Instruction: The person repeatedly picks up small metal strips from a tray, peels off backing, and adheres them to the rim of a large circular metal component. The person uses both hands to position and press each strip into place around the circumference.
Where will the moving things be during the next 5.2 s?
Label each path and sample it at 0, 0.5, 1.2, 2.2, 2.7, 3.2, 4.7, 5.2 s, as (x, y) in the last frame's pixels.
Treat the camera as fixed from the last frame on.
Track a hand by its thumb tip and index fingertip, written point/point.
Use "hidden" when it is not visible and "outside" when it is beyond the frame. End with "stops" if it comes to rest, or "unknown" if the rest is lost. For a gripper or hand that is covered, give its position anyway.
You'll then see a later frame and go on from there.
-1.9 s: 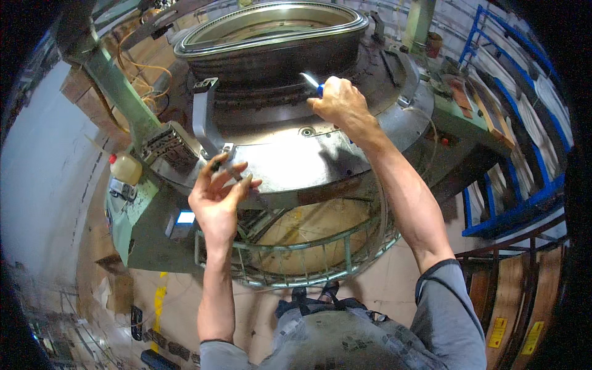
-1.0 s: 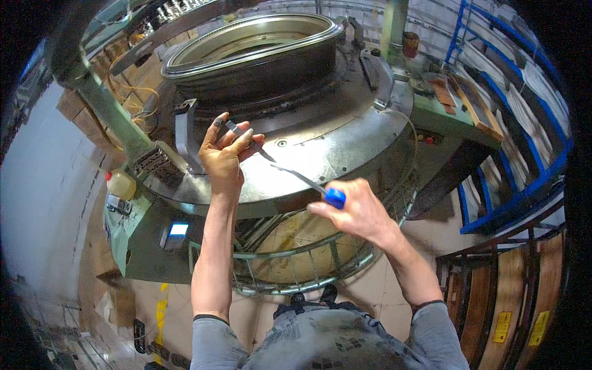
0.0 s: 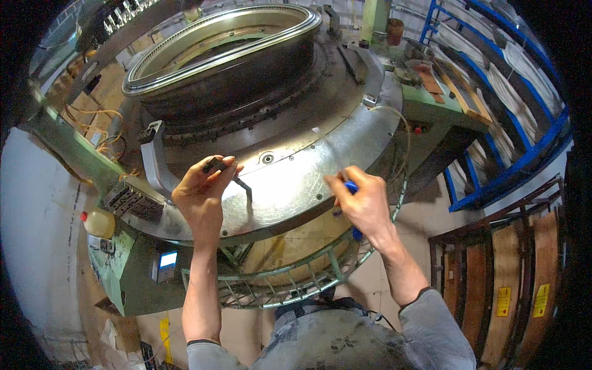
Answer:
blue air blow gun: (352, 188) (381, 179) (327, 98) (375, 244) (379, 240) stops
thin dark metal strips: (232, 176) (221, 170) (218, 168) (247, 158) (246, 113) (241, 116) (235, 90) (237, 90)
left hand: (229, 170)/(222, 157) (211, 165)/(204, 155) (207, 162)/(200, 153) (245, 153)/(240, 140) (253, 115)/(251, 103) (247, 119)/(246, 108) (225, 104)/(227, 94) (222, 114)/(229, 105)
right hand: (333, 179)/(340, 185) (357, 166)/(360, 171) (304, 86)/(314, 88) (371, 242)/(373, 240) (303, 48)/(285, 37) (308, 39)/(293, 32) (242, 106)/(244, 104) (243, 107)/(244, 103)

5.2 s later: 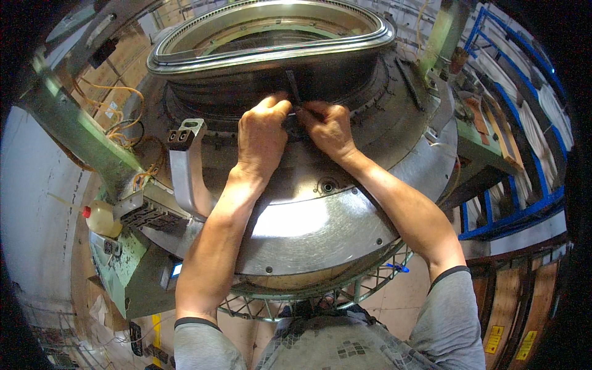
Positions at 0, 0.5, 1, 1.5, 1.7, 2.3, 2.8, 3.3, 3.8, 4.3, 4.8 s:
thin dark metal strips: (295, 92) (296, 92) (296, 92) (296, 91) (297, 91) (297, 90) (293, 94) (295, 97) (293, 83) (273, 84) (289, 104)
left hand: (274, 118)/(284, 109) (277, 119)/(286, 111) (278, 120)/(286, 113) (279, 120)/(287, 114) (280, 120)/(287, 113) (279, 120)/(288, 114) (262, 120)/(288, 84) (270, 121)/(275, 121) (269, 114)/(278, 107) (271, 96)/(271, 88) (298, 114)/(295, 106)
right hand: (298, 112)/(299, 107) (300, 113)/(299, 108) (301, 112)/(301, 106) (303, 112)/(301, 108) (304, 112)/(301, 108) (302, 110)/(303, 107) (296, 113)/(298, 112) (310, 130)/(307, 132) (293, 85)/(310, 86) (292, 74)/(281, 71) (300, 133)/(297, 124)

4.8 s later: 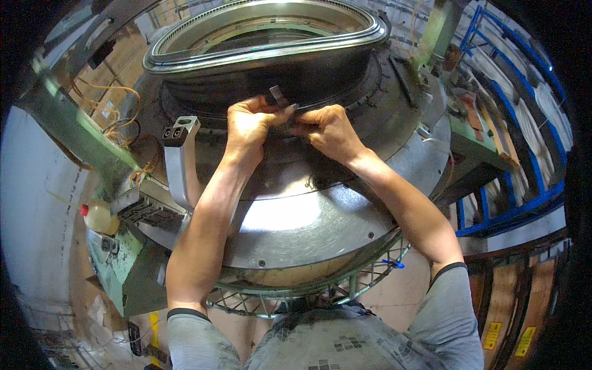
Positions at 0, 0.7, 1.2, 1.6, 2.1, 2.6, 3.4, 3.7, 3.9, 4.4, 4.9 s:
thin dark metal strips: (281, 101) (284, 99) (299, 87) stops
left hand: (290, 110)/(287, 103) (289, 108)/(285, 100) (284, 132)/(295, 108) (287, 129)/(294, 112) (283, 130)/(297, 108) (289, 135)/(296, 113) (287, 135)/(295, 118) stops
right hand: (292, 129)/(289, 121) (293, 123)/(290, 127) (301, 104)/(301, 107) (301, 104)/(301, 103) (301, 104)/(301, 104) (302, 104)/(302, 104) (303, 104)/(303, 102) stops

